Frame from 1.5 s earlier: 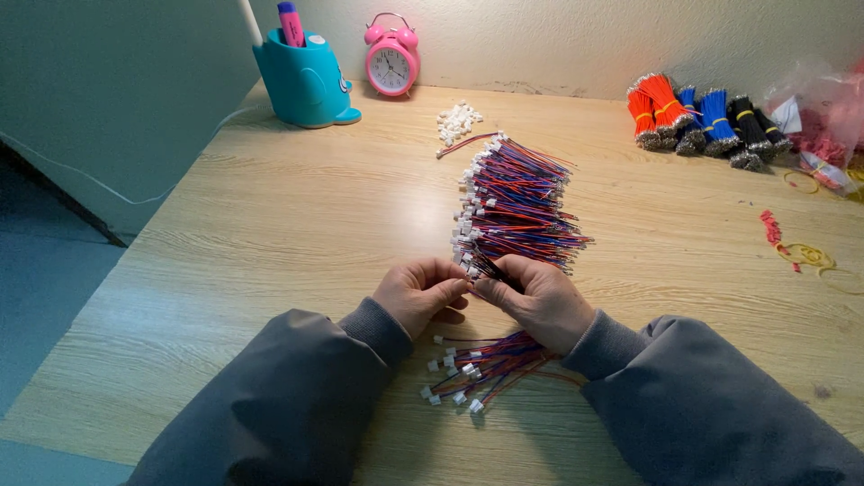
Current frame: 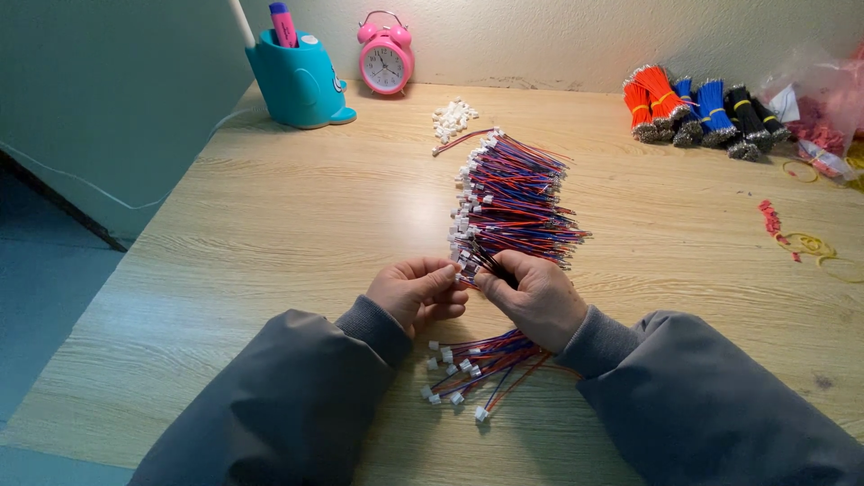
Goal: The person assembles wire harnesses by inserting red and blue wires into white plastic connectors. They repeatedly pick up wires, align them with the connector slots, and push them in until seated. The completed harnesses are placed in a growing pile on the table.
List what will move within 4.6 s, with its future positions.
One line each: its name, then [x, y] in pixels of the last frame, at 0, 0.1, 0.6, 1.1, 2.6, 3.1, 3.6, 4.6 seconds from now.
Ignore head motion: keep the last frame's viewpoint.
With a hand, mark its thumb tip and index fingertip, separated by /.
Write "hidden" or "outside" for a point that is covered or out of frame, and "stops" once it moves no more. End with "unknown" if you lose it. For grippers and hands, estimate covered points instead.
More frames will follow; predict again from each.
bundle of black wires: [497, 270] [497, 270] [497, 269] [491, 273] [507, 273] [497, 246] [504, 258] [510, 254]
small bunch of red and blue wires with white connectors: [491, 364] [491, 364] [491, 364] [491, 364] [520, 340] [513, 363] [503, 337] [500, 350]
single wire harness with white connector: [475, 283] [475, 284] [475, 283] [473, 284] [483, 287] [482, 260] [486, 268] [493, 274]
left hand: [452, 269]/[456, 268] [452, 270]/[456, 268] [451, 268]/[457, 268] [458, 271]/[461, 265] [513, 345]/[503, 347] [504, 376]/[514, 375] [501, 337]/[502, 332] [436, 276]/[434, 245]
right hand: [479, 276]/[477, 278] [478, 276]/[476, 278] [477, 274]/[473, 275] [473, 277]/[475, 279] [492, 303]/[518, 278] [489, 259]/[510, 257] [496, 271]/[510, 266] [507, 264]/[504, 258]

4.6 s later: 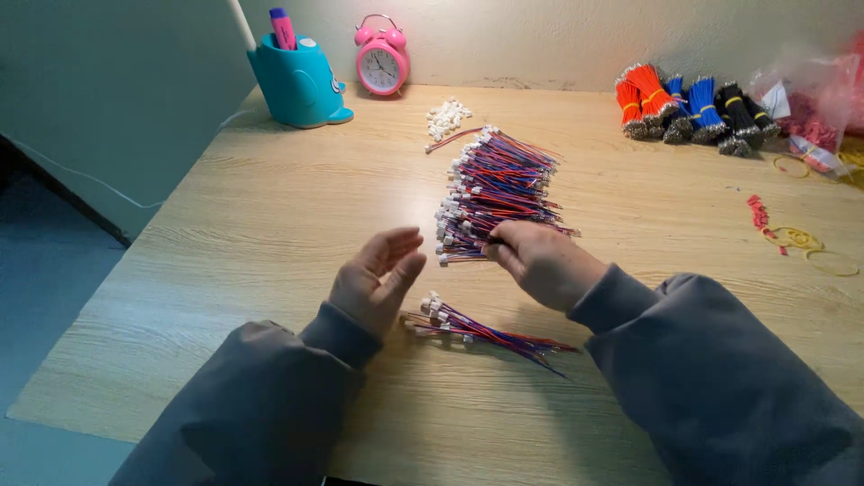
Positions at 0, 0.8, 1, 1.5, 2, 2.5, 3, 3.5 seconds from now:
bundle of black wires: [494, 240] [482, 258] [475, 264] [471, 273] stops
left hand: [420, 260]/[419, 231] [432, 293]/[438, 281] [431, 289]/[441, 288] [447, 290]/[444, 289] [446, 300]/[441, 298] [424, 286]/[437, 284] [435, 297]/[440, 295] [446, 310]/[447, 296]
right hand: [491, 249]/[489, 245] [477, 270]/[478, 278] [474, 279]/[471, 287] [469, 287]/[464, 294] [469, 285]/[463, 292] [470, 284]/[465, 290] [471, 280]/[466, 289] [464, 285]/[464, 291]

